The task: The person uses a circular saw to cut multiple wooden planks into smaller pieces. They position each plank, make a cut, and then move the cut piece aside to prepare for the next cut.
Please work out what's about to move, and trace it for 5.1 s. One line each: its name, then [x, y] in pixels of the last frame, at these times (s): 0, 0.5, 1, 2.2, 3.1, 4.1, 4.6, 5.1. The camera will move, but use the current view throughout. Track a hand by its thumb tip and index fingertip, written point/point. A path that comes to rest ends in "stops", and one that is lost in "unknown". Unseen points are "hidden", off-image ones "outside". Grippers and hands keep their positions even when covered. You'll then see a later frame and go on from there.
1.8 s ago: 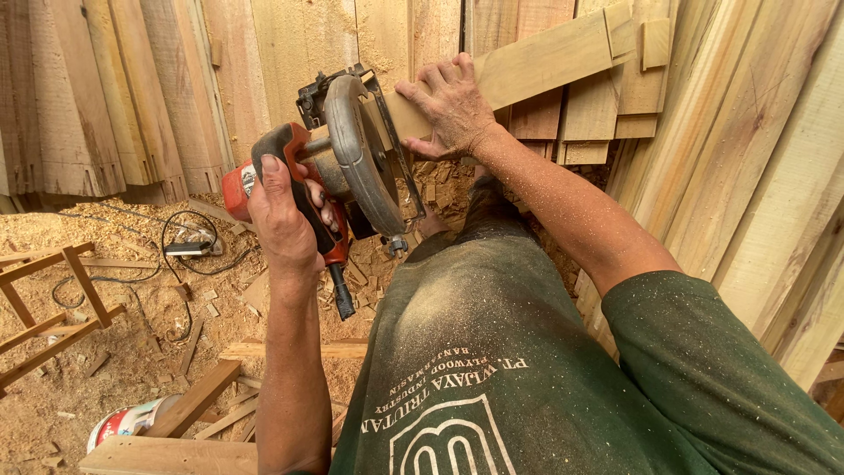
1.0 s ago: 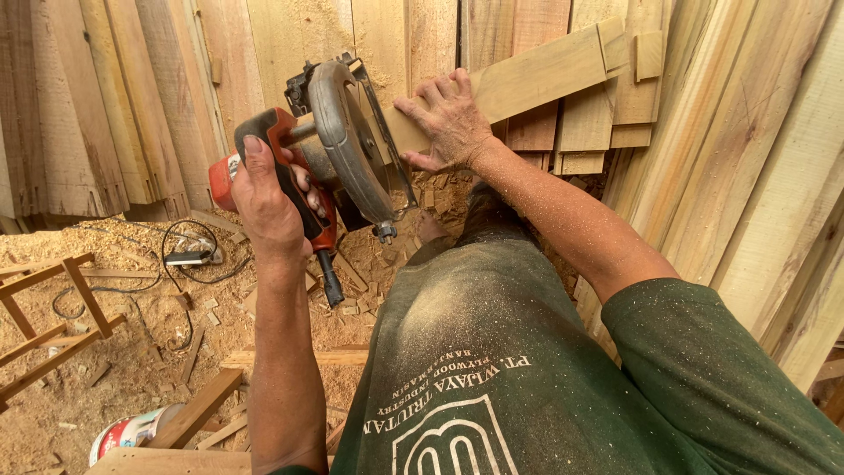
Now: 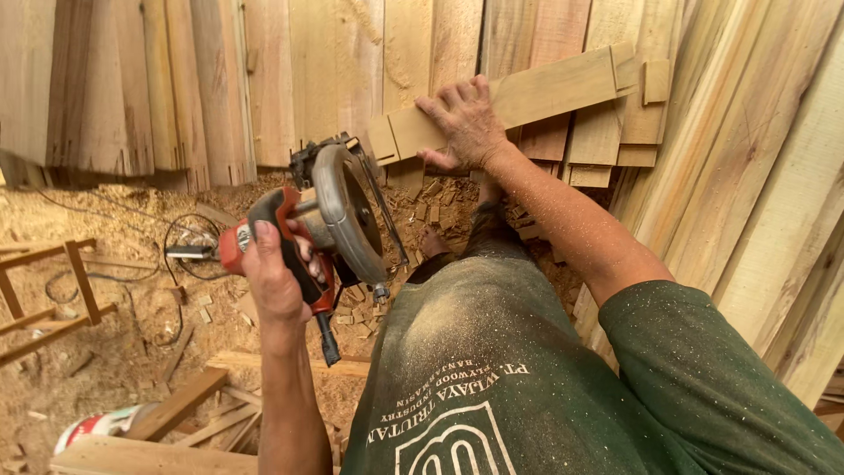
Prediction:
red circular saw: [314, 227] [323, 253] [327, 258] [322, 259] [346, 244] [362, 236] [359, 234] [352, 239]
yellowish plank with notched ends: [504, 103] [498, 106] [504, 109] [499, 118] [515, 142] [605, 74] stops
small slotted wood offcut: [381, 140] [381, 140] [399, 140] [430, 82] [429, 40] stops
small rectangular wood offcut: [655, 82] [655, 82] [655, 82] [655, 82] [655, 82] [655, 82] [681, 52] outside
left hand: [261, 224]/[295, 220] [314, 257]/[312, 251] [332, 265]/[328, 264] [333, 264]/[328, 263] [342, 253]/[337, 244] [345, 247]/[331, 224] [340, 250]/[323, 226] [340, 252]/[330, 236]
right hand: [421, 153]/[422, 99] [418, 169]/[408, 105] [406, 172]/[395, 112] [405, 103]/[428, 42] [528, 186]/[544, 127] [654, 71]/[670, 64] [687, 66]/[724, 48] [497, 156]/[498, 137]

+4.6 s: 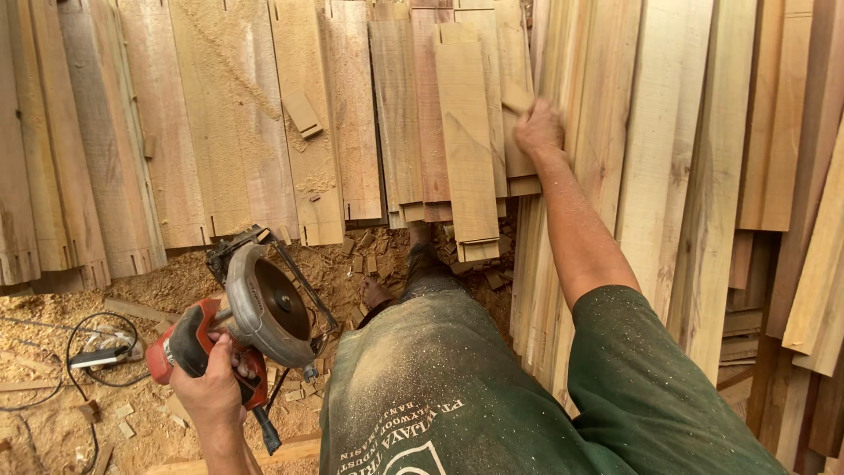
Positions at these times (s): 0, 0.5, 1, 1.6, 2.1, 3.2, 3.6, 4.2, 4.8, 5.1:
red circular saw: [241, 317] [233, 324] [237, 322] [220, 323] [222, 322] [239, 321] [234, 327] [239, 320] stops
pair of pale slotted planks: [355, 112] [355, 112] [355, 112] [335, 115] [334, 137] [362, 192] [365, 239] [488, 240] [672, 162] [679, 169]
small rectangular wood offcut: [518, 100] [504, 43] stops
left hand: [222, 338]/[201, 317] [220, 341]/[209, 326] [226, 343]/[221, 338] [216, 353]/[209, 344] [214, 354]/[204, 342] [219, 348]/[197, 327] [211, 346]/[191, 327] [219, 343]/[196, 321] [220, 339]/[214, 329] [219, 339]/[213, 331]
right hand: [522, 114]/[546, 96] [375, 213]/[373, 197] [359, 155]/[354, 135] [337, 29]/[335, 8] [321, 47]/[340, 55] [359, 229]/[377, 234] [360, 258]/[365, 275] [521, 287]/[500, 281] [667, 215]/[679, 212] [596, 166]/[614, 153]

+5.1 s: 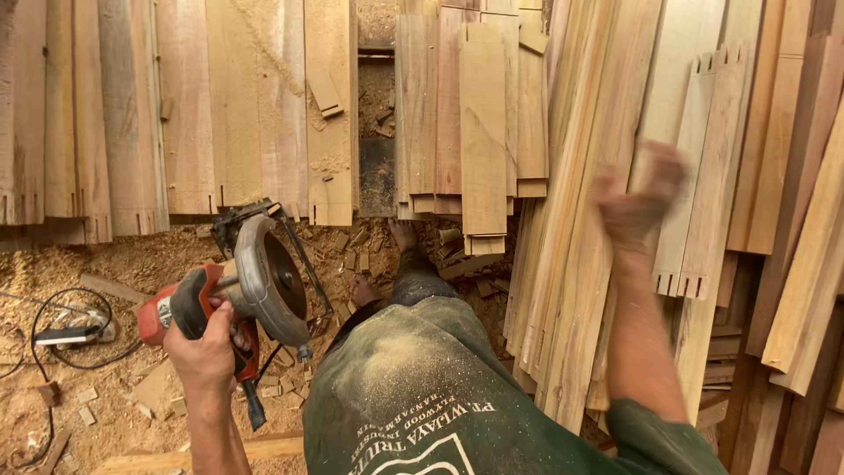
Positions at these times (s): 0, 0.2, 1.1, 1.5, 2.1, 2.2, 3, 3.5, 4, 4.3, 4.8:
red circular saw: [241, 290] [234, 289] [231, 292] [240, 289] [243, 298] [241, 296] [247, 293] [249, 303] [247, 300] [260, 297] [249, 301]
yellowish plank with notched ends: [484, 136] [484, 136] [377, 103] [369, 107] [375, 115] [376, 114] [393, 91] stops
left hand: [224, 310]/[219, 301] [221, 310]/[215, 298] [225, 313]/[223, 306] [230, 310]/[226, 303] [229, 315]/[224, 306] [228, 316]/[222, 305] [228, 316]/[204, 287] [232, 318]/[206, 291] [228, 320]/[205, 293] [243, 315]/[222, 291] [236, 321]/[229, 309]
right hand: [618, 163]/[639, 150] [492, 165]/[535, 133] [357, 131]/[394, 98] [380, 193]/[387, 166] [376, 192]/[372, 203] [373, 193]/[371, 201] [375, 211]/[374, 215] [370, 216]/[369, 214] [458, 163]/[484, 138] [442, 165]/[471, 133] [443, 160]/[468, 128]

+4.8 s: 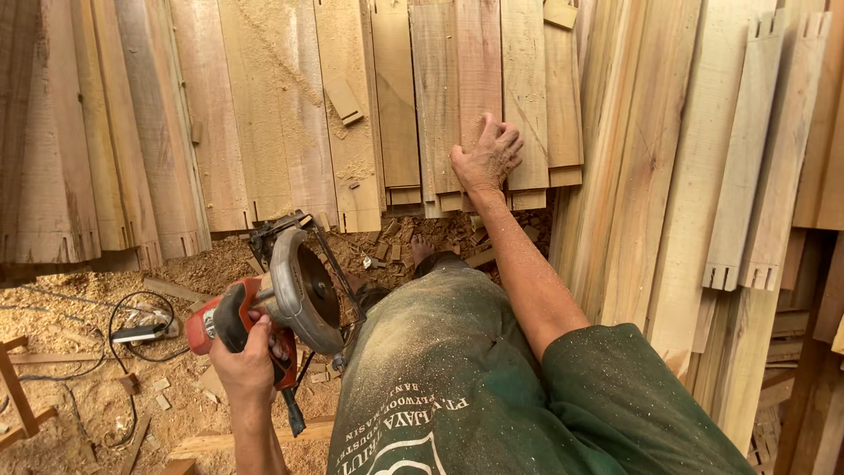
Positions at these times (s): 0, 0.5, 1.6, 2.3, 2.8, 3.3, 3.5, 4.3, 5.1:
red circular saw: [274, 301] [275, 300] [272, 292] [275, 285] [274, 293] [269, 304] [271, 305] [296, 277] [296, 271]
tan slotted plank: [348, 112] [348, 112] [358, 81] [377, 25] [421, 166] [427, 158] [419, 157] [436, 152] [437, 150]
left hand: [263, 320]/[256, 308] [261, 319]/[249, 301] [264, 312]/[260, 304] [265, 306]/[262, 295] [265, 311]/[261, 302] [263, 322]/[251, 301] [268, 320]/[256, 297] [250, 286]/[284, 282] [250, 281]/[280, 281]
right hand: [463, 152]/[488, 117] [458, 155]/[485, 118] [359, 168]/[405, 112] [403, 79]/[414, 78] [502, 183]/[487, 124] [364, 210]/[359, 153] [364, 210]/[351, 153] stops

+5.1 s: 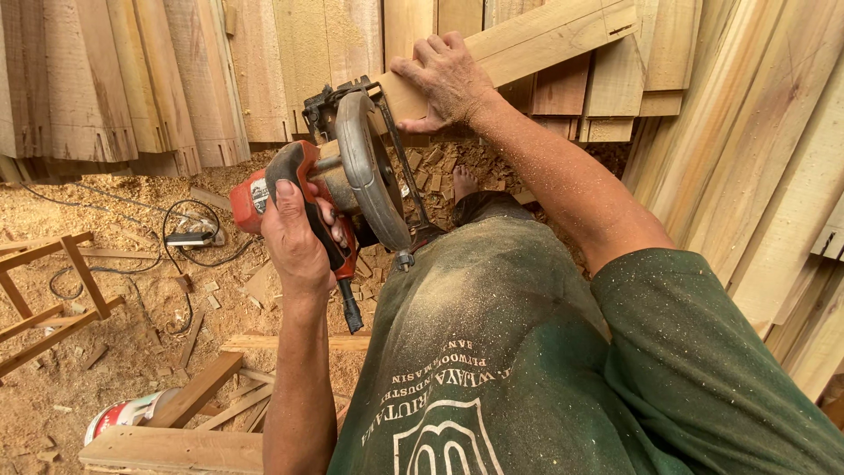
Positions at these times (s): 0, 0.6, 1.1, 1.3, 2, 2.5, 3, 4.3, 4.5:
red circular saw: [332, 181] [331, 178] [328, 173] [326, 170] [320, 158] [313, 146] [305, 121] [257, 220] [266, 220]
tan slotted plank: [504, 53] [504, 55] [505, 55] [504, 55] [504, 59] [503, 60] [504, 59] [475, 55] [482, 53]
left hand: [280, 186]/[315, 192] [279, 180]/[314, 186] [279, 175]/[313, 182] [275, 174]/[310, 179] [266, 160]/[303, 168] [256, 144]/[297, 155] [238, 112]/[283, 125] [192, 244]/[243, 226] [198, 242]/[241, 219]
right hand: [404, 131]/[398, 63] [404, 133]/[398, 64] [403, 133]/[399, 64] [402, 133]/[400, 66] [403, 135]/[399, 71] [403, 136]/[400, 71] [402, 136]/[399, 71] [374, 142]/[349, 77] [379, 136]/[358, 70]

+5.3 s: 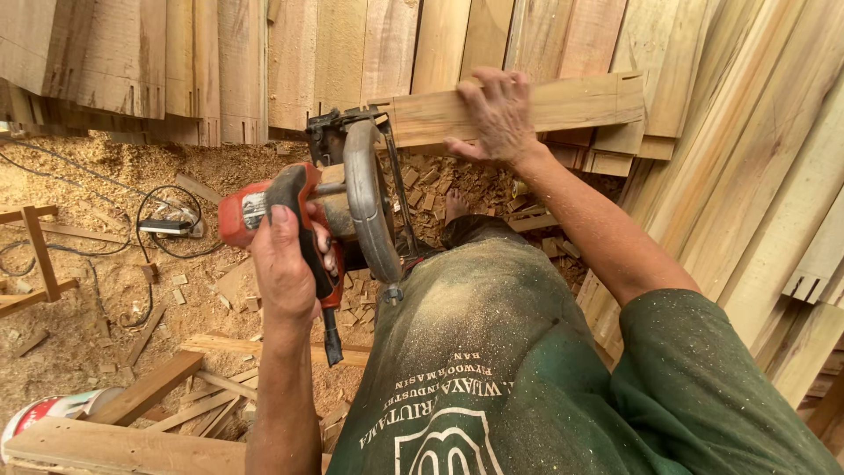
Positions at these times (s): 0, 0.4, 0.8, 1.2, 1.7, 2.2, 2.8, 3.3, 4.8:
red circular saw: [324, 205] [358, 188] [364, 180] [364, 174] [362, 171] [361, 168] [359, 159] [359, 146] [351, 83]
tan slotted plank: [504, 108] [516, 105] [527, 106] stops
left hand: [279, 209]/[315, 203] [310, 182]/[342, 169] [314, 175]/[343, 168] [316, 165]/[346, 174] [315, 164]/[344, 175] [315, 160]/[344, 168] [314, 150]/[342, 152] [311, 133]/[338, 151] [294, 48]/[326, 83]
right hand: [444, 139]/[463, 90] [421, 141]/[429, 85] [421, 141]/[430, 86] [422, 141]/[430, 88] [423, 141]/[431, 87] [424, 142]/[432, 89] [423, 144]/[433, 91] stops

